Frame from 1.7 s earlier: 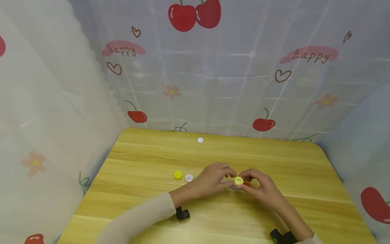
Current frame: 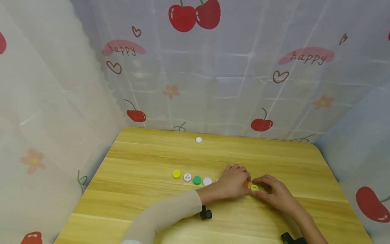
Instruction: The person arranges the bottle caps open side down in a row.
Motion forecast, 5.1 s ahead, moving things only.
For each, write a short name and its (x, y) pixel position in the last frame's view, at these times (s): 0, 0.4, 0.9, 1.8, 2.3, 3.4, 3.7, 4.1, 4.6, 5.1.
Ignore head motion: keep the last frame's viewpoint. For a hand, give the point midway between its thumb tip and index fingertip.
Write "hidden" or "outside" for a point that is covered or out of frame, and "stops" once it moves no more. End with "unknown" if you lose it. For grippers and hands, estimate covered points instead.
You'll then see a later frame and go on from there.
white bottle cap with green print: (199, 140) (199, 140) (199, 140) (199, 141) (199, 142) (213, 161) (215, 164) (217, 167) (217, 170) (216, 172)
left hand: (252, 187) (224, 163) (199, 140) (200, 142) (200, 144) (213, 162) (214, 166) (214, 168) (214, 171) (213, 173)
right hand: (253, 187) (237, 168) (212, 149) (203, 142) (202, 143) (217, 162) (218, 167) (220, 169) (220, 172) (219, 173)

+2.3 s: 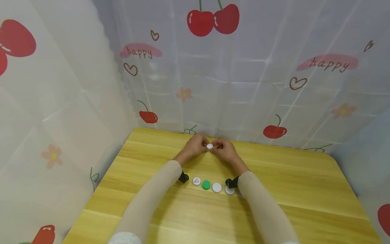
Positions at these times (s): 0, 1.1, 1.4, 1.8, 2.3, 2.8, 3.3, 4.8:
white bottle cap with green print: (210, 146) (225, 165) (227, 169) (228, 172) (228, 175) (227, 177) (224, 168) (233, 179)
left hand: (211, 148) (224, 167) (226, 172) (225, 173) (224, 176) (224, 178) (222, 169) (231, 182)
right hand: (213, 147) (228, 167) (230, 172) (232, 175) (231, 178) (230, 179) (233, 175) (235, 180)

